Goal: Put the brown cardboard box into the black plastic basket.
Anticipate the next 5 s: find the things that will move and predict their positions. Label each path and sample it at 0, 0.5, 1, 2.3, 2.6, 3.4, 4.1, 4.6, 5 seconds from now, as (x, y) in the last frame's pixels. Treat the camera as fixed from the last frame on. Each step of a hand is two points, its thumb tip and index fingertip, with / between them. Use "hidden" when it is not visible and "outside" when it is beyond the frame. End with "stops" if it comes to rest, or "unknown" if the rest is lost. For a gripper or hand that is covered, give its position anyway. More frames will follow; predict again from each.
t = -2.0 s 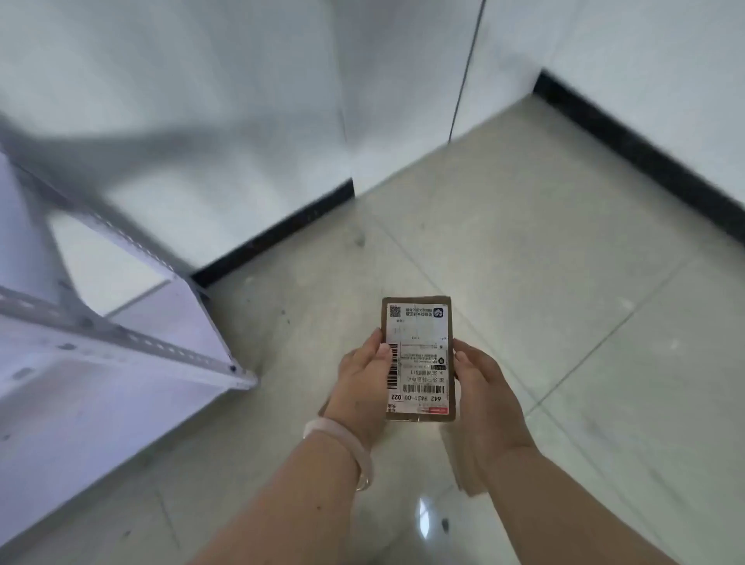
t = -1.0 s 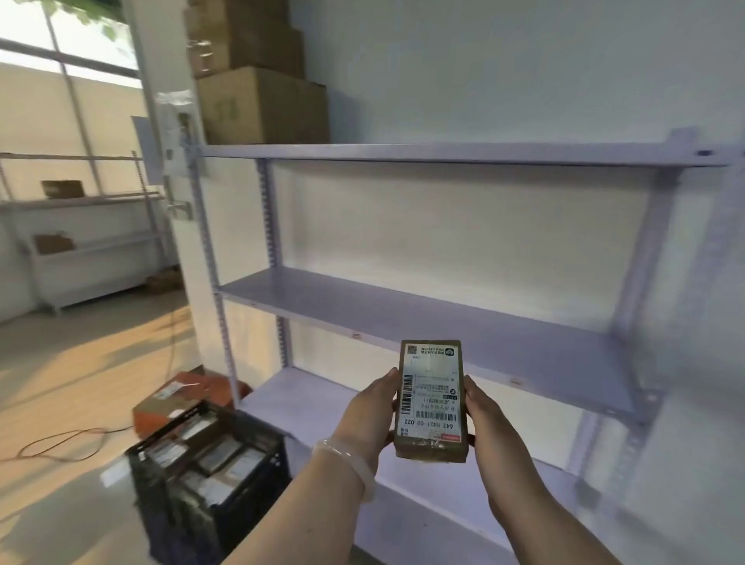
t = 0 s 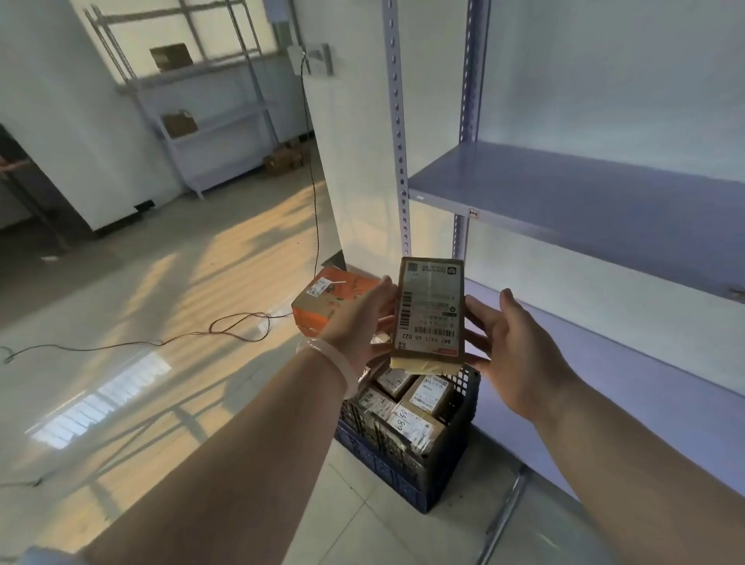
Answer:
brown cardboard box with white shipping label: (430, 315) (391, 334) (391, 351) hidden hidden hidden hidden hidden hidden
left hand: (393, 282)/(403, 293) (382, 320)/(390, 335) (390, 348)/(388, 348) (541, 297)/(559, 306) outside unknown
right hand: (499, 295)/(454, 300) (422, 341)/(408, 343) (406, 359)/(390, 359) (612, 367)/(625, 393) unknown

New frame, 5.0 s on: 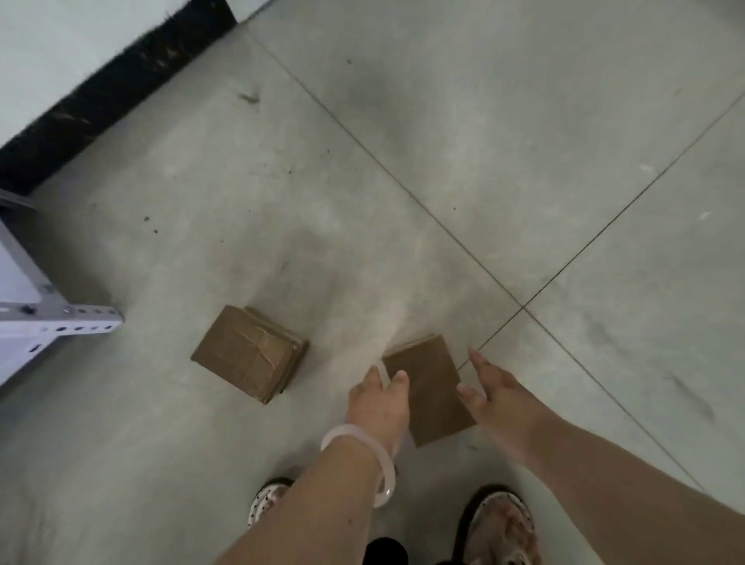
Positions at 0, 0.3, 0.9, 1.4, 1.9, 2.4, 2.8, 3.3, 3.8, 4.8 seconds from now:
left hand: (400, 367)/(381, 363) (389, 341)/(392, 352) unknown
right hand: (459, 377)/(471, 343) (469, 341)/(449, 349) unknown

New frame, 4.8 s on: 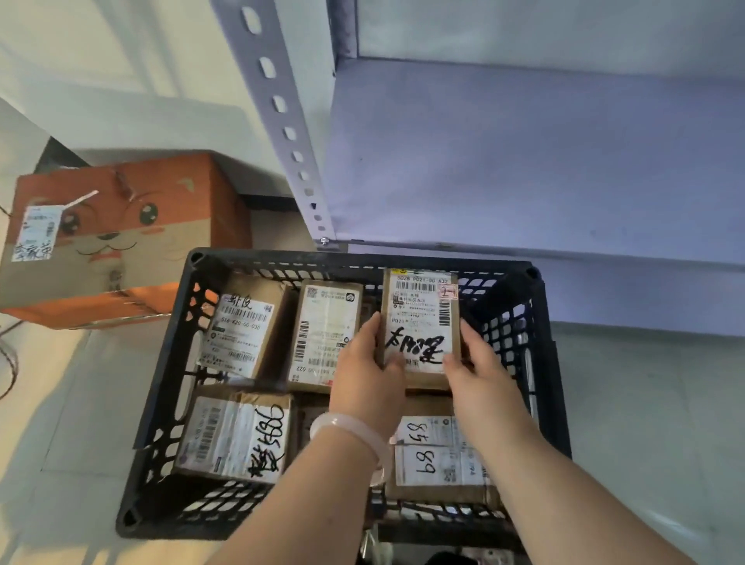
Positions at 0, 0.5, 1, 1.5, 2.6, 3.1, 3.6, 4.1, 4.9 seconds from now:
right hand: (449, 349)/(456, 314) (452, 342)/(472, 308) unknown

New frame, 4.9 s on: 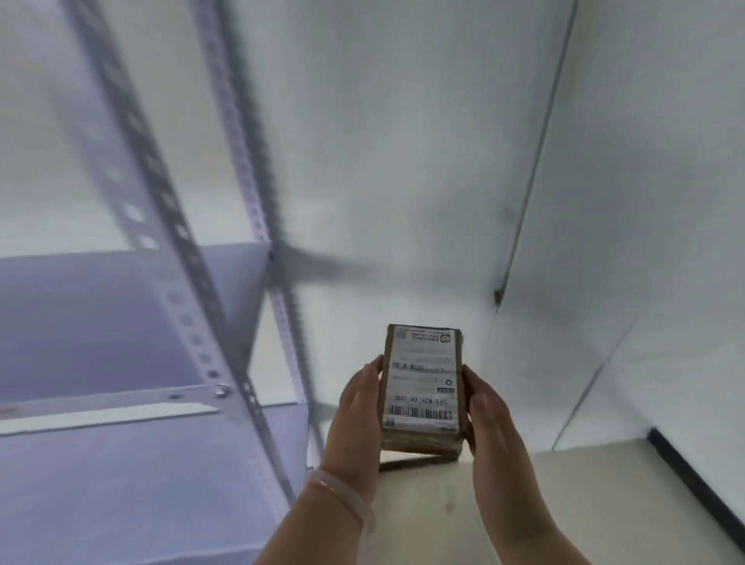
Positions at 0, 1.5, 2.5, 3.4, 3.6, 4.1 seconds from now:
taped brown cardboard box with shipping label: (421, 388) hidden outside outside outside outside

